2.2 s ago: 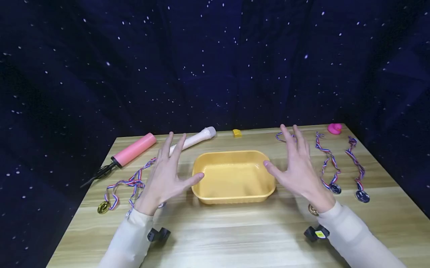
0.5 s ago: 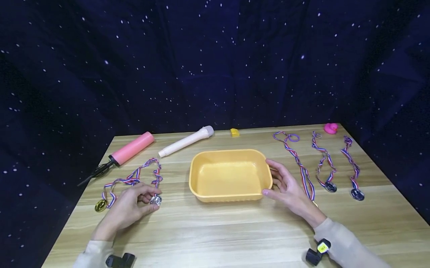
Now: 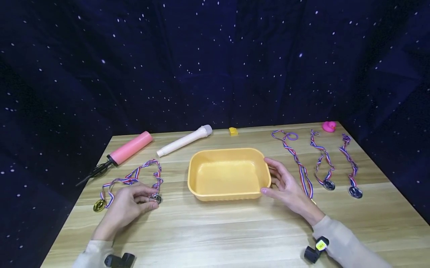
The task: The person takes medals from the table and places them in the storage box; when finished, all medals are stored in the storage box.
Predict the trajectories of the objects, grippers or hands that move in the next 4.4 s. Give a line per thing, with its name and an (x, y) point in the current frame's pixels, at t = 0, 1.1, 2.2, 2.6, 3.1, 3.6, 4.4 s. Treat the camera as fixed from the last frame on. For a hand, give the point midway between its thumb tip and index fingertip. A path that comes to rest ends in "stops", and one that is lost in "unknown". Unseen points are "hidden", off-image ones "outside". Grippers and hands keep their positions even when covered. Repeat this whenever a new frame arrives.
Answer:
silver medal with striped ribbon: (156, 197) (157, 167) (199, 129) (224, 137) (242, 162) (246, 173) (245, 178)
left hand: (156, 197) (155, 168) (195, 131) (221, 136) (237, 161) (240, 171) (238, 176)

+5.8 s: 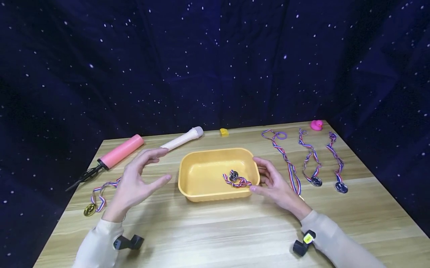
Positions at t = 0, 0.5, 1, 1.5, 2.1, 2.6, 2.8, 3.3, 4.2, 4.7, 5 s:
silver medal with striped ribbon: (119, 217) (119, 217) (119, 217) (119, 217) (122, 215) (124, 212) (125, 209) (129, 202) (137, 163) (156, 142) (172, 136)
left hand: (167, 162) (134, 183) (124, 197) (125, 206) (125, 212) (127, 209) (128, 207) (131, 201) (137, 165) (156, 143) (172, 136)

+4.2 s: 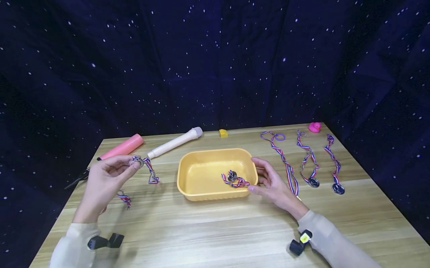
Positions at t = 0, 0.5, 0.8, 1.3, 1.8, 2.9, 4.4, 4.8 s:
silver medal with striped ribbon: (137, 162) (156, 141) (172, 135) (200, 139) (214, 155) (221, 182) (218, 188) (218, 188)
left hand: (137, 163) (156, 142) (172, 135) (198, 141) (210, 157) (216, 180) (163, 169) (122, 182)

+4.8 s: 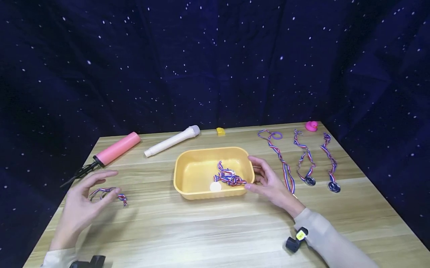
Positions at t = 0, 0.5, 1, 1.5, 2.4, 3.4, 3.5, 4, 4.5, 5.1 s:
gold medal with striped ribbon: (83, 209) (83, 209) (85, 208) (94, 206) (101, 205) (114, 192) (117, 186) (128, 162) (152, 138) (181, 136)
left hand: (118, 180) (101, 196) (102, 201) (99, 202) (104, 201) (116, 187) (119, 182) (128, 160) (152, 138) (181, 135)

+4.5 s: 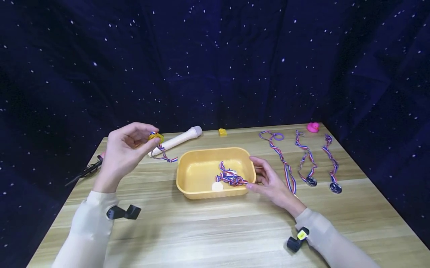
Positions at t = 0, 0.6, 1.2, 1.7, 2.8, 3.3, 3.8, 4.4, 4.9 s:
gold medal with striped ribbon: (157, 138) (184, 135) (197, 157) (202, 171) (206, 189) stops
left hand: (156, 138) (184, 135) (197, 156) (203, 170) (197, 159) (183, 160) (184, 171) stops
right hand: (244, 170) (244, 171) (244, 170) (244, 170) (244, 170) (243, 170) (243, 170) (254, 163) (284, 166)

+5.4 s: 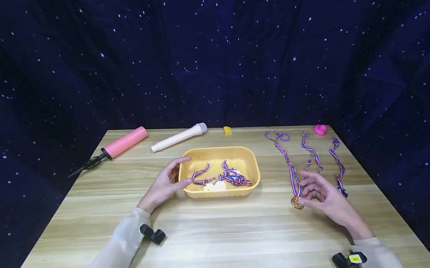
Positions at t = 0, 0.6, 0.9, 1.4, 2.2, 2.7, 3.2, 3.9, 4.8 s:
bronze medal with striped ribbon: (297, 203) (298, 201) (299, 201) (299, 197) (296, 190) (299, 183) (296, 167) (288, 138) (263, 84)
right hand: (294, 186) (288, 199) (289, 201) (288, 194) (290, 189) (291, 182) (287, 166) (280, 135) (256, 83)

